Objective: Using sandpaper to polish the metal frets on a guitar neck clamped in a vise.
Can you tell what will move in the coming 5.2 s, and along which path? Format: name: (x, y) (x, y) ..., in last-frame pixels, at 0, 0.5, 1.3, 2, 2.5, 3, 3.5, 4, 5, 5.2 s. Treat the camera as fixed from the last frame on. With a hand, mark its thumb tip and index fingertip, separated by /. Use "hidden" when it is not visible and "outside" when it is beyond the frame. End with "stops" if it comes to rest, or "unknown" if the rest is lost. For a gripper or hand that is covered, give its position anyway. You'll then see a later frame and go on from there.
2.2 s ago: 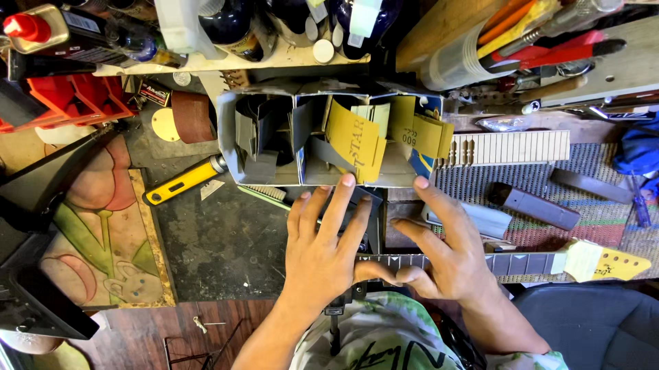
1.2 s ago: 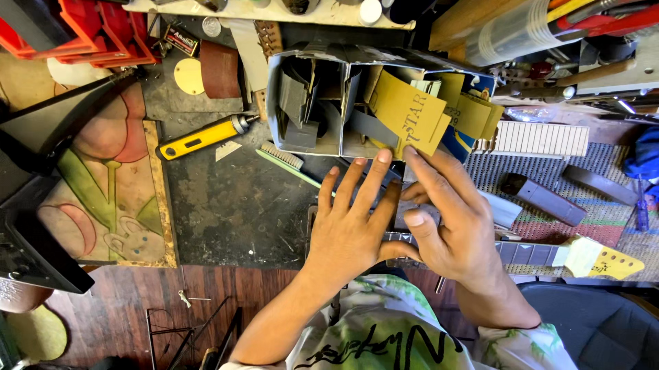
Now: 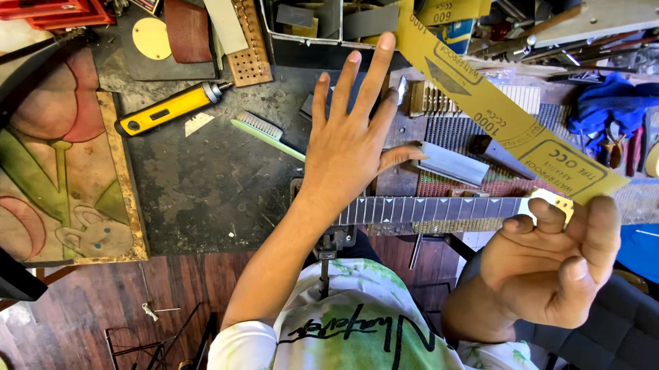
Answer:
yellow-backed 1000-grit sandpaper strip: (499, 115) (488, 196) (471, 275) (430, 342) (438, 358) outside outside outside outside outside
left hand: (430, 153)/(387, 101) (438, 214)/(446, 173) (453, 306)/(455, 263) (410, 348)/(411, 332) outside/(436, 369) outside outside outside outside outside
right hand: (577, 266)/(606, 203) (536, 314)/(562, 259) (485, 348)/(498, 306) outside/(453, 347) outside/(466, 360) outside outside outside outside outside

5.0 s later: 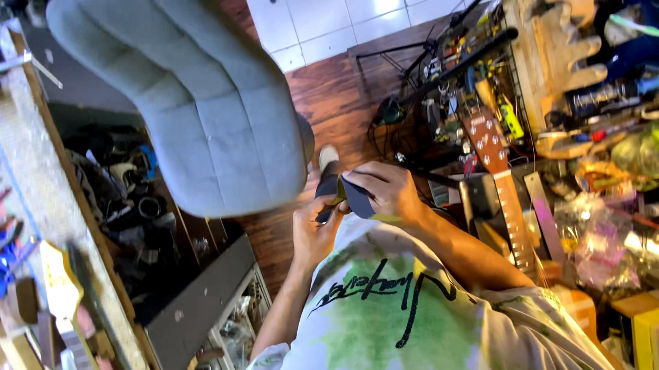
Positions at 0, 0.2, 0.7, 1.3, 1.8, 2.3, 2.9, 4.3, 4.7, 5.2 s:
yellow-backed 1000-grit sandpaper strip: (358, 199) (386, 214) (476, 186) (471, 234) (508, 260) outside outside outside outside outside
left hand: (346, 202)/(346, 202) (356, 211)/(359, 209) (414, 232)/(421, 224) (486, 263)/(488, 261) (529, 304)/(532, 303) outside outside outside outside outside
right hand: (351, 180)/(341, 178) (380, 204)/(370, 195) (507, 246)/(504, 221) (627, 241)/(622, 223) (624, 250)/(617, 236) (656, 289)/(642, 273) outside outside outside outside

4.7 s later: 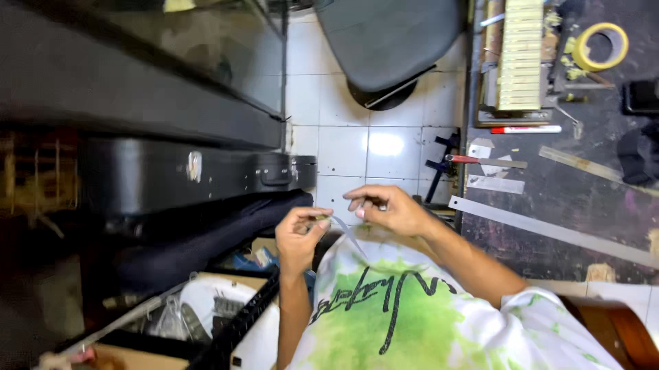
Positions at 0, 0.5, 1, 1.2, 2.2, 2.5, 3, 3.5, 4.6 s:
yellow-backed 1000-grit sandpaper strip: (352, 238) (377, 256) (365, 288) (331, 290) (370, 313) (379, 304) (380, 360) outside outside
left hand: (329, 219)/(323, 214) (332, 277)/(321, 266) (337, 314)/(324, 303) (316, 322)/(304, 315) (343, 337)/(338, 326) (353, 327)/(347, 317) outside/(347, 369) outside outside
right hand: (357, 213)/(344, 197) (374, 272)/(360, 250) (386, 272)/(373, 258) (389, 264)/(378, 253) (404, 246)/(401, 245) (399, 237)/(396, 234) (395, 233)/(393, 227) (387, 289)/(384, 278) outside

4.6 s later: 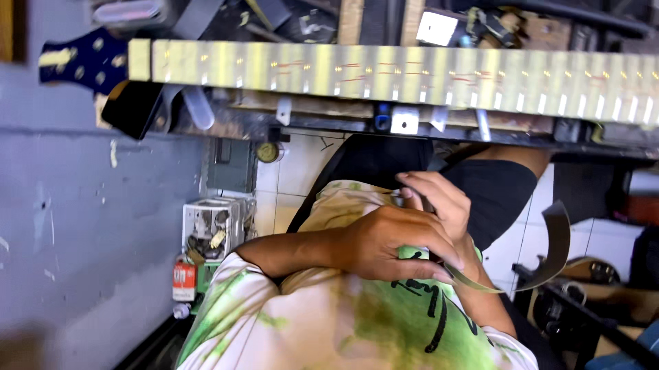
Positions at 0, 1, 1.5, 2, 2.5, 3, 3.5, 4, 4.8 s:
yellow-backed 1000-grit sandpaper strip: (541, 272) (518, 249) (564, 236) (549, 245) (556, 257) (553, 244) (549, 252) (576, 258) outside
left hand: (450, 278)/(462, 269) (439, 234)/(448, 230) (491, 223)/(505, 218) (494, 200)/(505, 195) (383, 138)/(390, 133) outside (291, 25)/(294, 23) outside (537, 172)/(542, 150)
right hand: (404, 189)/(399, 181) (409, 191)/(400, 182) (474, 183)/(465, 175) (495, 244)/(505, 221) (454, 219)/(465, 217) (454, 212)/(458, 207) (453, 215)/(459, 213) (466, 212)/(467, 210) (564, 170)/(548, 158)

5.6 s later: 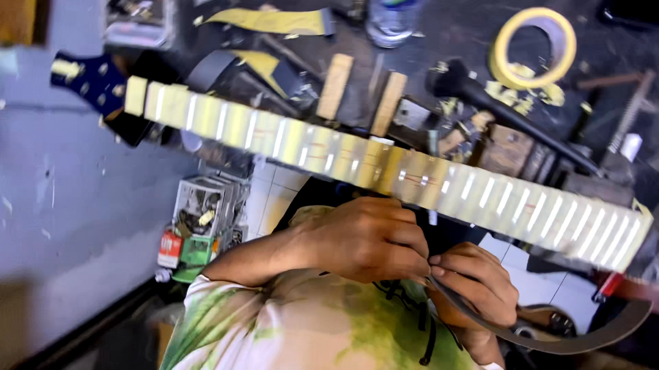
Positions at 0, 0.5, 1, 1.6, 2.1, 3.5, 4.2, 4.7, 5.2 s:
yellow-backed 1000-grit sandpaper strip: (535, 346) (421, 277) (417, 242) (413, 237) (410, 243) (435, 271) (519, 350) outside (552, 313)
small grey sanding block: hidden hidden hidden hidden hidden (191, 199) (421, 258) (467, 302) (456, 268)
left hand: (423, 276)/(428, 271) (319, 237)/(325, 225) (201, 125)/(171, 110) (212, 126)/(216, 115) (233, 113)/(237, 121) (222, 182)/(206, 174) (433, 272)/(441, 267) (495, 340)/(489, 334) (481, 297)/(486, 288)
right hand: (428, 275)/(433, 271) (371, 243)/(382, 238) (376, 214)/(388, 210) (369, 205)/(387, 198) (366, 207)/(382, 204) (354, 226)/(360, 222) (430, 269)/(430, 271) (485, 318)/(498, 306) (494, 315)/(494, 301)

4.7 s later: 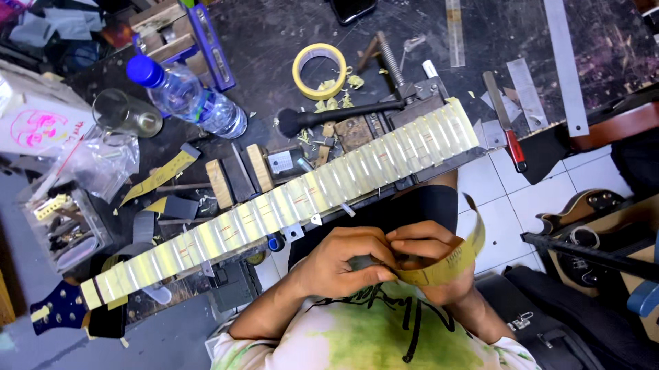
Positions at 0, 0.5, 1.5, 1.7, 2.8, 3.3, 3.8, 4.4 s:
yellow-backed 1000-grit sandpaper strip: (458, 262) (441, 217) (423, 210) (434, 214) (492, 177) (596, 257) (570, 328) (456, 221)
small grey sanding block: (362, 262) (347, 245) (350, 262) (352, 262) (413, 243) (454, 237) (441, 251) hidden
left hand: (397, 271)/(396, 270) (377, 250)/(380, 240) (376, 275)/(376, 258) (383, 276)/(380, 260) (433, 227)/(431, 219) (478, 243)/(480, 241) (472, 271)/(479, 260) (386, 178)/(394, 183)
right hand: (400, 260)/(396, 245) (425, 251)/(417, 241) (386, 276)/(389, 272) (386, 277)/(392, 274) (430, 241)/(433, 226) (481, 289)/(484, 272) (474, 288)/(471, 264) (401, 185)/(397, 182)

